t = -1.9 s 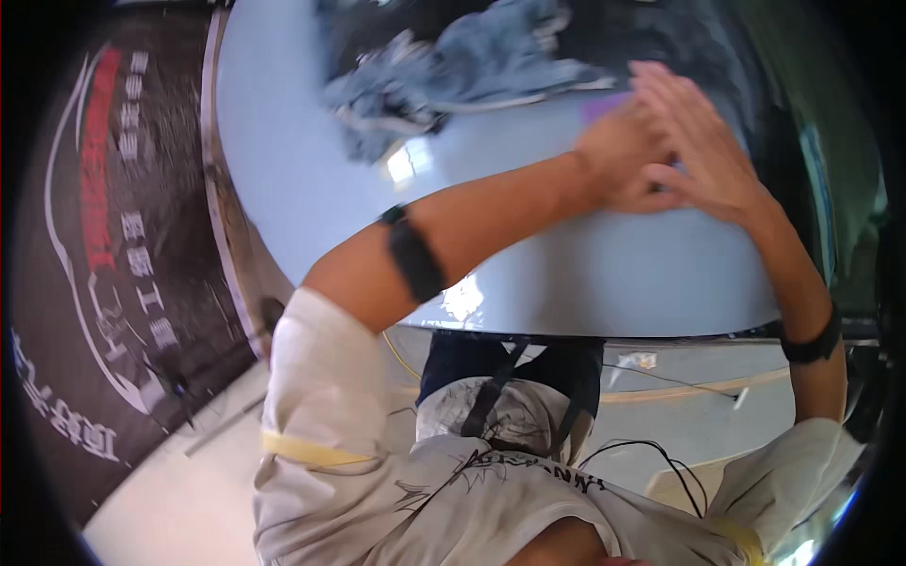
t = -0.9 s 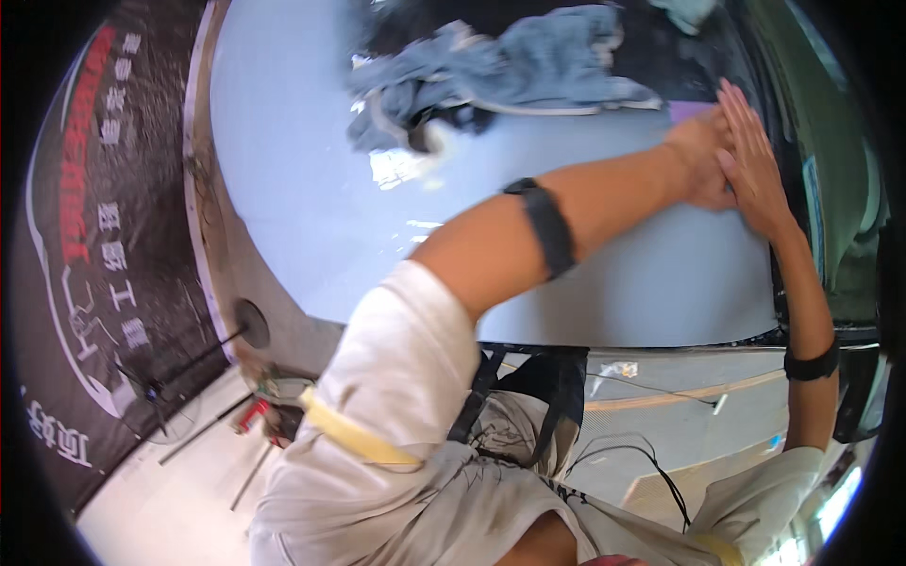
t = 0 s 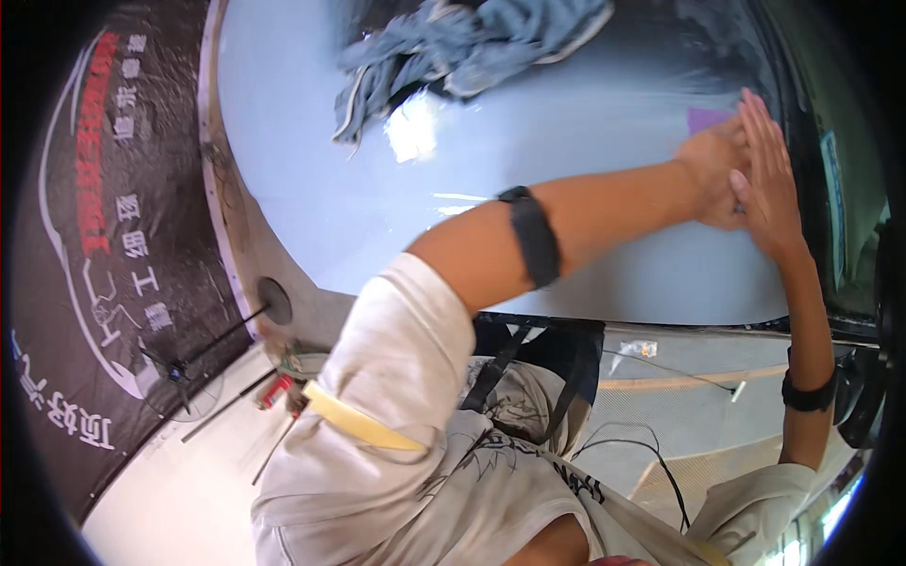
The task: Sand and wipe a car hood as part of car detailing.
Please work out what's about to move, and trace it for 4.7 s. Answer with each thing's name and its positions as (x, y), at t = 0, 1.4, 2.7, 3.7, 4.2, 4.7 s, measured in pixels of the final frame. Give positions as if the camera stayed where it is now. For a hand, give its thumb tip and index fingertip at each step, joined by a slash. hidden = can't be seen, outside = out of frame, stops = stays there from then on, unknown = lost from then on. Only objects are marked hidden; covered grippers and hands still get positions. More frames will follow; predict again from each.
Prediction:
purple sandpaper sheet: (712, 127) (484, 207) (559, 269) (572, 304) (578, 313) (593, 320)
left hand: (752, 218)/(772, 165) (511, 270)/(534, 239) (539, 200)/(536, 124) (696, 217)/(730, 136) (550, 246)/(575, 171) (569, 234)/(595, 159)
right hand: (730, 168)/(743, 105) (535, 269)/(517, 205) (562, 314)/(552, 289) (584, 336)/(571, 319) (593, 339)/(584, 326) (605, 337)/(599, 326)

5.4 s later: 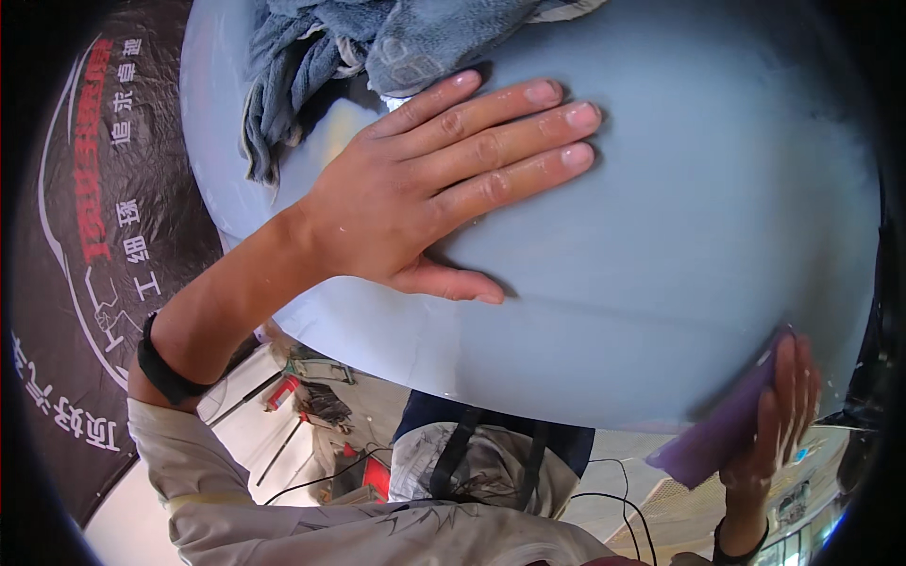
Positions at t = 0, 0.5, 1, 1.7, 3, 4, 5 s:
purple sandpaper sheet: (726, 417) (613, 356) (665, 406) (721, 501) (465, 363) stops
left hand: (491, 314)/(565, 160) (496, 301)/(551, 144) (586, 292)/(611, 145) (632, 251)/(650, 151) (348, 377)/(329, 368) (354, 307)/(354, 304) (383, 270)/(383, 265)
right hand: (736, 404)/(768, 381) (654, 302)/(621, 212) (713, 338)/(696, 264) (703, 424)/(754, 395) (604, 134)/(691, 77) (825, 183)/(849, 193) (552, 90)/(617, 61)

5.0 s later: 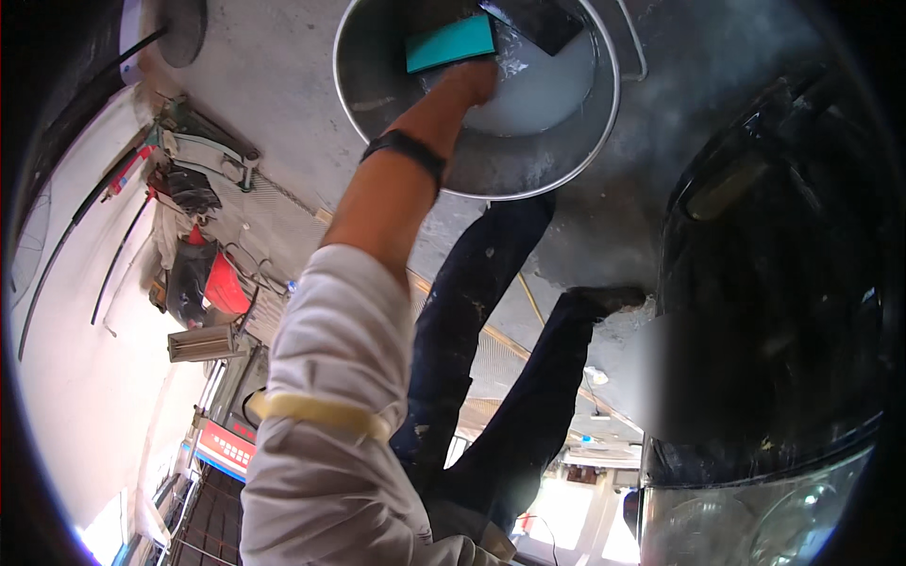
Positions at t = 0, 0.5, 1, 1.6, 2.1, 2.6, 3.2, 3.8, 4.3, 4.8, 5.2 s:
folded wet purple sandpaper sheet: hidden (475, 100) (473, 107) (490, 206) (521, 141) (545, 135) (395, 250) (377, 386) (434, 331) hidden hidden
left hand: (487, 99)/(482, 81) (454, 100)/(456, 80) (457, 126)/(449, 126) (431, 211)/(422, 179) (511, 143)/(512, 131) (542, 132)/(544, 123) (363, 295)/(360, 254) (375, 404)/(367, 377) (424, 361)/(419, 314) unknown
right hand: outside (767, 556)/(771, 553) (764, 563)/(770, 559) outside outside outside (723, 565)/(742, 565) (742, 564)/outside outside outside outside

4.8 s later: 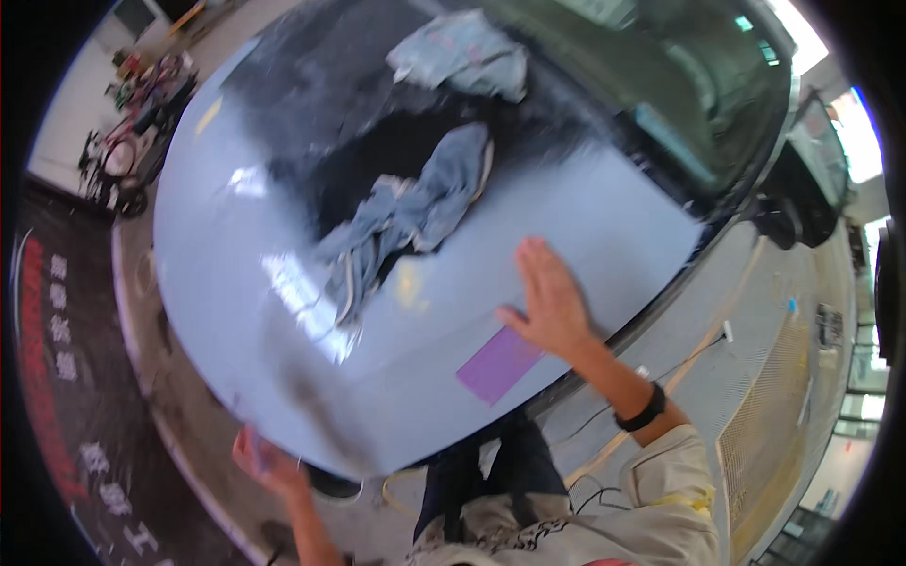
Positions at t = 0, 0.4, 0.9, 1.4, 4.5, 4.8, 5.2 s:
folded wet purple sandpaper sheet: (256, 450) (359, 342) (347, 350) (369, 351) (508, 286) (503, 288) (493, 279)
left hand: (256, 444)/(241, 428) (376, 392)/(357, 371) (352, 376)/(333, 363) (368, 376)/(362, 354) (525, 288)/(534, 245) (513, 294)/(532, 250) (505, 291)/(527, 249)
right hand: (502, 309)/(524, 251) (534, 283)/(529, 236) (545, 280)/(533, 240) (546, 290)/(533, 247) unknown

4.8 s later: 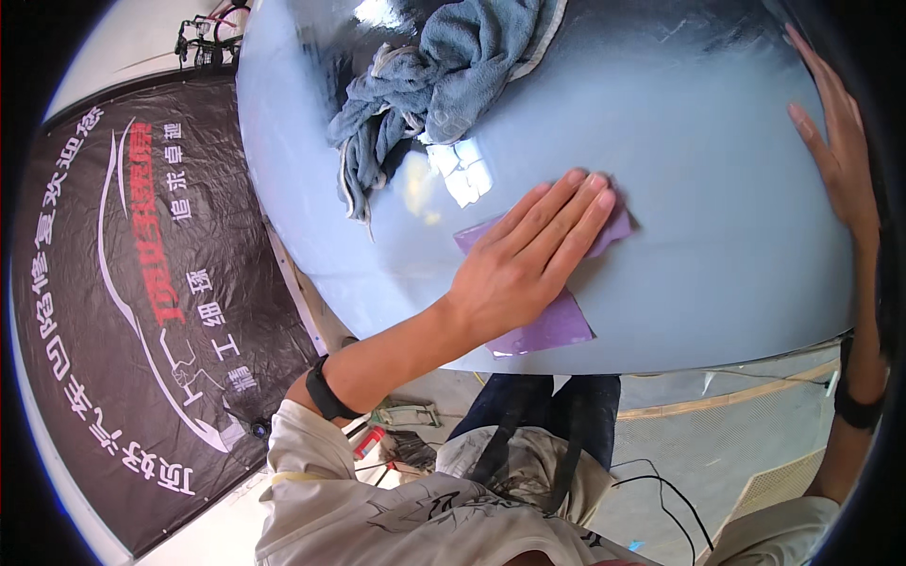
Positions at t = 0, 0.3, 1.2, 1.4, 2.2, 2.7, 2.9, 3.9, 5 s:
folded wet purple sandpaper sheet: (545, 231) (533, 213) (490, 201) (488, 201) (538, 216) (557, 231) (561, 227) (580, 222) (489, 233)
left hand: (565, 242)/(612, 186) (553, 233)/(602, 181) (488, 217)/(531, 185) (491, 220)/(533, 189) (560, 241)/(597, 201) (577, 252)/(602, 196) (615, 280)/(610, 193) (630, 269)/(626, 181) (482, 259)/(504, 217)

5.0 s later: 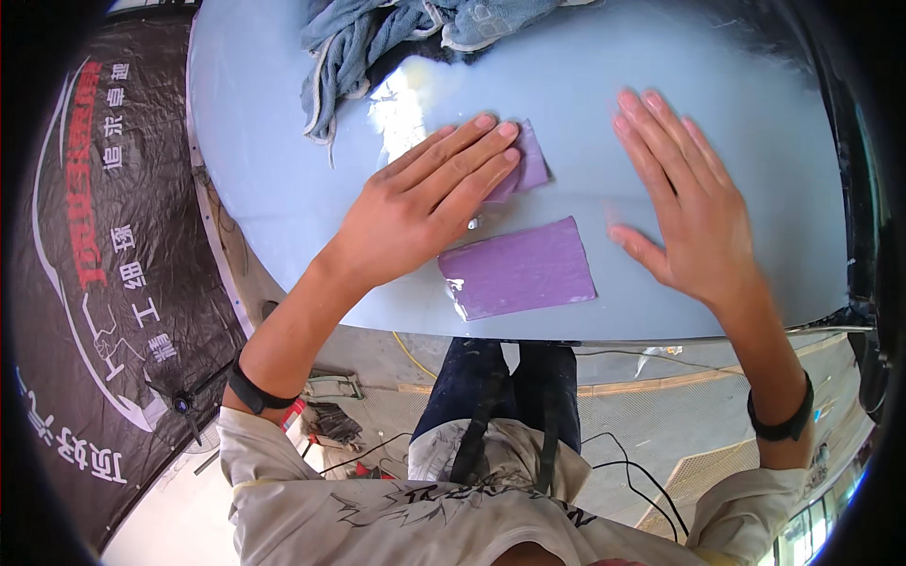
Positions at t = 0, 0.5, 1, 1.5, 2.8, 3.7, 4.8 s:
folded wet purple sandpaper sheet: (488, 170) (509, 161) (597, 145) (608, 136) (586, 136) (514, 163) (469, 140)
left hand: (469, 202)/(516, 151) (524, 183)/(581, 140) (621, 219)/(671, 153) (626, 225)/(676, 154) (661, 224)/(631, 104) (540, 204)/(584, 152) (452, 173)/(488, 129)
right hand: (626, 219)/(621, 119) (662, 221)/(657, 132) unknown

